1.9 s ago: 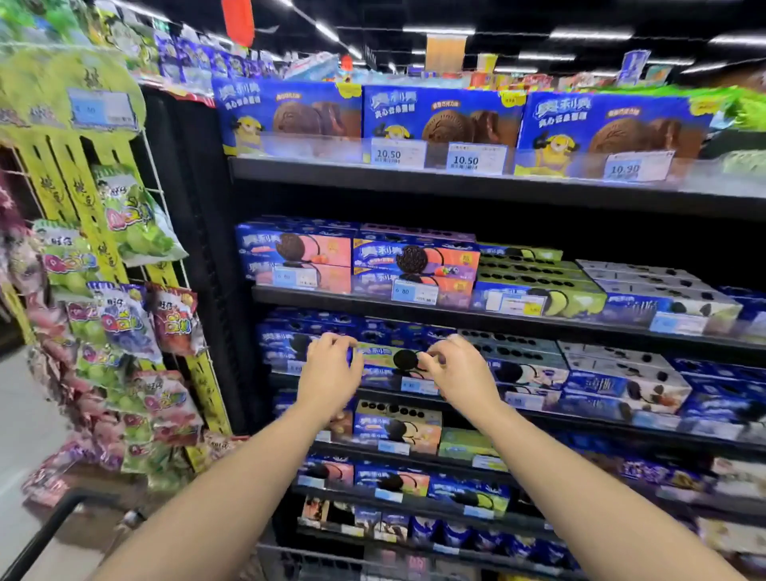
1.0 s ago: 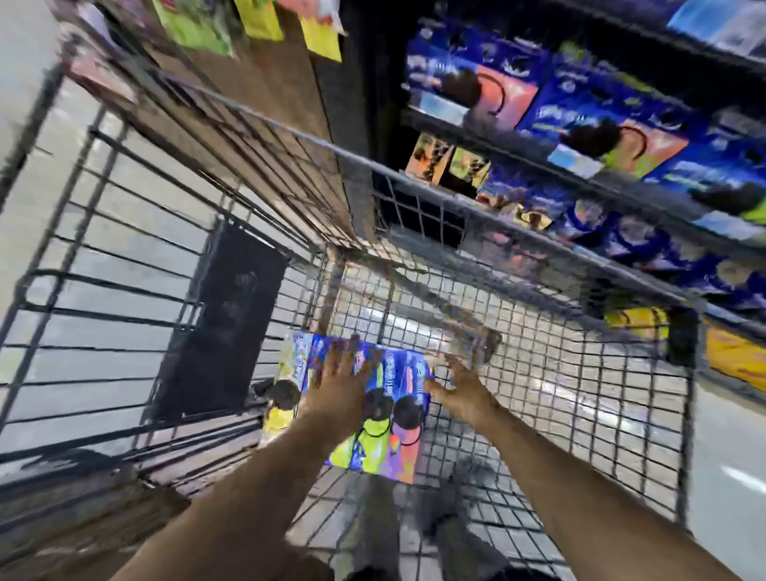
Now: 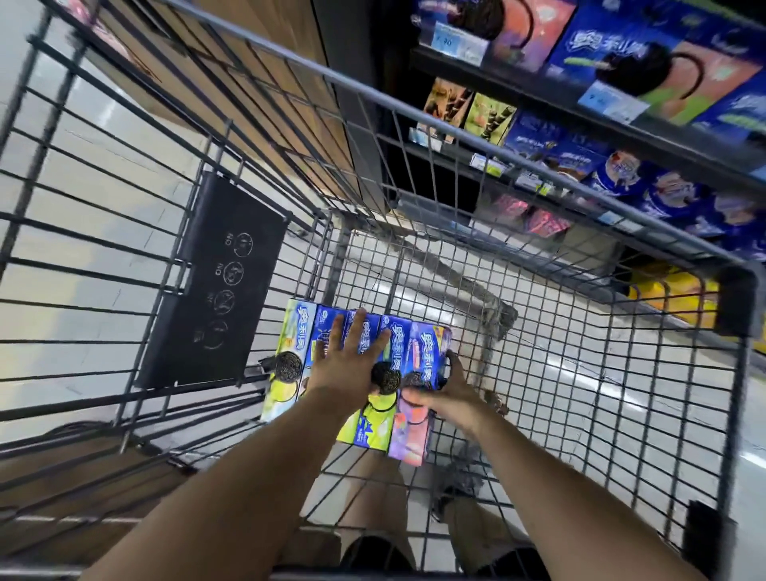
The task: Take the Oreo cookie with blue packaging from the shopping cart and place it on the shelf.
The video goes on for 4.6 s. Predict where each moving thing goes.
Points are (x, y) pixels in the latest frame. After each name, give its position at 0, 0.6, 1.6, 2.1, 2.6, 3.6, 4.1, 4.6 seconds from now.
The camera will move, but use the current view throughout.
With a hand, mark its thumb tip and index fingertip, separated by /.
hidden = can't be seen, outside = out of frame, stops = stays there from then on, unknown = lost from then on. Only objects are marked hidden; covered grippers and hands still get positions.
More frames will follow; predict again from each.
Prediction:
blue and pink Oreo boxes: (418, 393) outside hidden hidden hidden hidden hidden hidden
left hand: (375, 382)/(386, 326) outside unknown
right hand: (408, 402)/(436, 357) outside/(698, 224) unknown

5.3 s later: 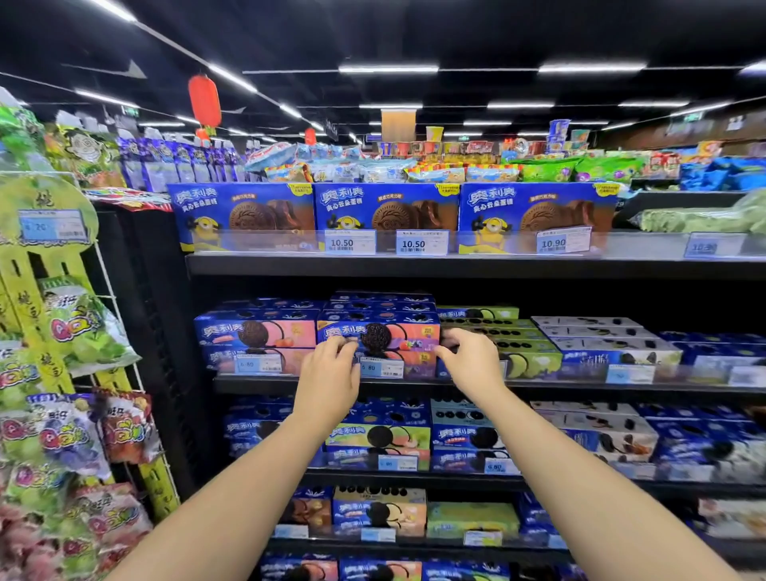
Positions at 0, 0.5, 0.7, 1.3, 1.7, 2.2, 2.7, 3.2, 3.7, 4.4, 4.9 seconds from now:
blue and green Oreo boxes: hidden hidden outside outside outside outside outside outside outside (528, 486) (596, 369)
left hand: (355, 368)/(352, 346) (357, 471)/(351, 455) outside/(320, 576) outside outside outside outside outside outside (460, 455)/(443, 445) (508, 390)/(501, 388)
right hand: (434, 345)/(440, 338) (420, 453)/(417, 438) outside/(384, 564) outside outside outside outside outside outside (588, 547)/(576, 484) (634, 403)/(647, 356)

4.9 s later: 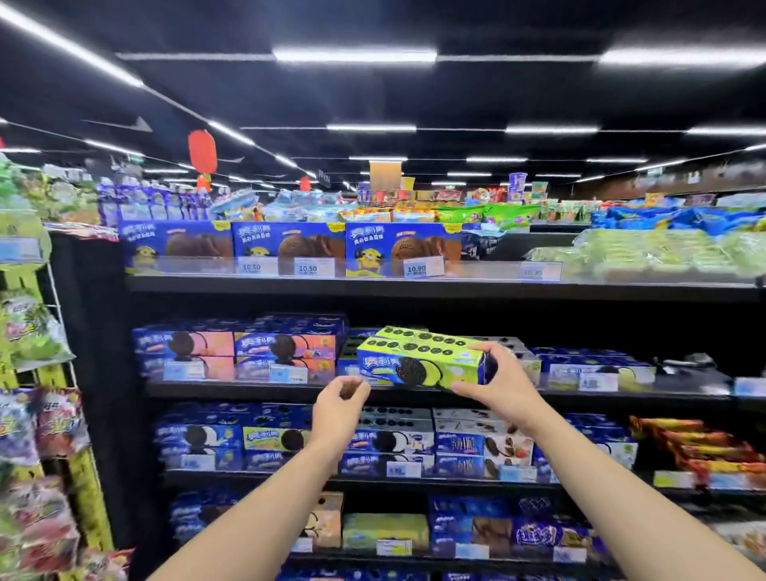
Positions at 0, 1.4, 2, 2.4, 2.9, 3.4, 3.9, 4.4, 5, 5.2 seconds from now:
blue and green Oreo boxes: (421, 361) (394, 343) (392, 342) (395, 337) (392, 328) stops
left hand: (367, 383)/(365, 381) (378, 363)/(375, 354) (382, 365)/(379, 358) (390, 359)/(384, 363) (386, 359)/(380, 360) (273, 470)/(269, 475) outside outside outside outside
right hand: (450, 387)/(466, 352) (434, 350)/(439, 346) (432, 344)/(443, 322) (432, 346)/(437, 329) (427, 349)/(423, 346) (316, 457)/(318, 451) outside outside outside outside

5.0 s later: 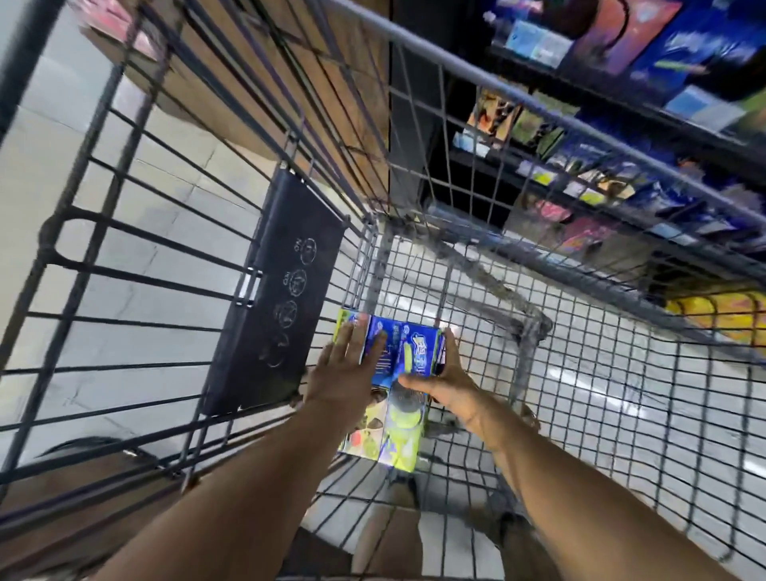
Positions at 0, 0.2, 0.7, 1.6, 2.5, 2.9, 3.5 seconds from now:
blue and green Oreo boxes: (409, 397) (430, 393) hidden hidden hidden hidden hidden
right hand: (401, 392)/(432, 336) (423, 393)/(449, 347) outside unknown

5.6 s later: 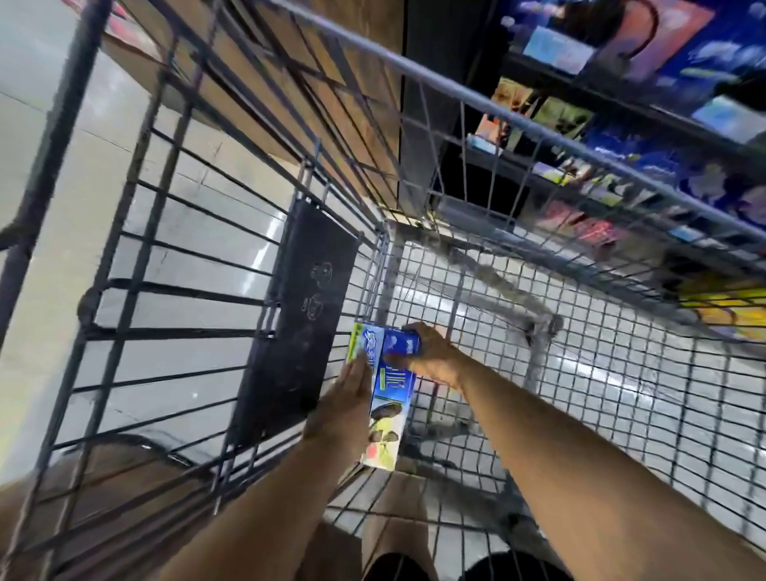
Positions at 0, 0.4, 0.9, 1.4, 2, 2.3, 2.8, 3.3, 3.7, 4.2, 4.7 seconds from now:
blue and white Oreo Thins boxes: (390, 400) (395, 401) (670, 477) hidden hidden hidden hidden hidden hidden hidden hidden
left hand: (369, 376)/(364, 354) (368, 374)/(367, 349) (756, 395)/(653, 324) unknown
right hand: (395, 368)/(405, 347) (393, 392)/(416, 345) (676, 423)/(674, 300) unknown

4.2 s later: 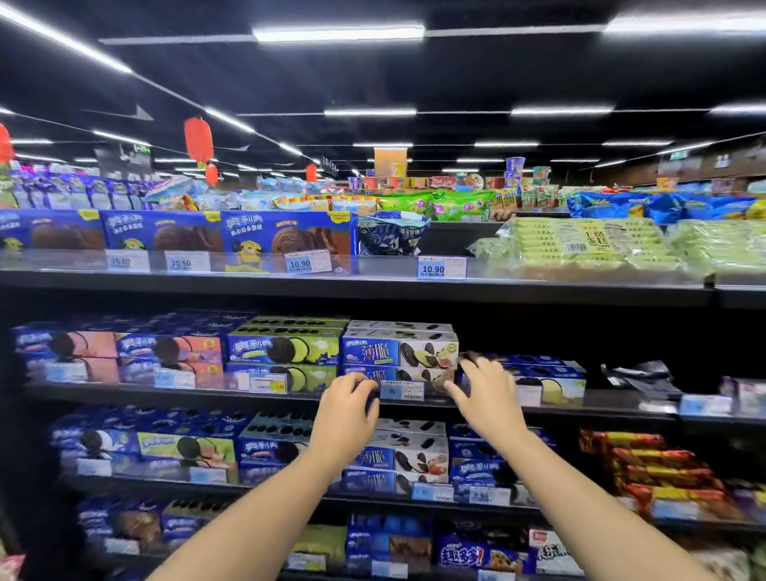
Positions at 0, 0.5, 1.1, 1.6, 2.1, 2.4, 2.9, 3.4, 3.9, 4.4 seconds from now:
light blue and yellow Oreo box: outside outside outside outside outside outside outside outside outside (361, 536)
left hand: (375, 402)/(374, 388) outside outside outside outside outside outside outside outside (298, 501)/(310, 496)
right hand: (447, 382)/(459, 360) outside/(319, 541) outside outside outside outside outside outside outside (389, 578)/(410, 539)

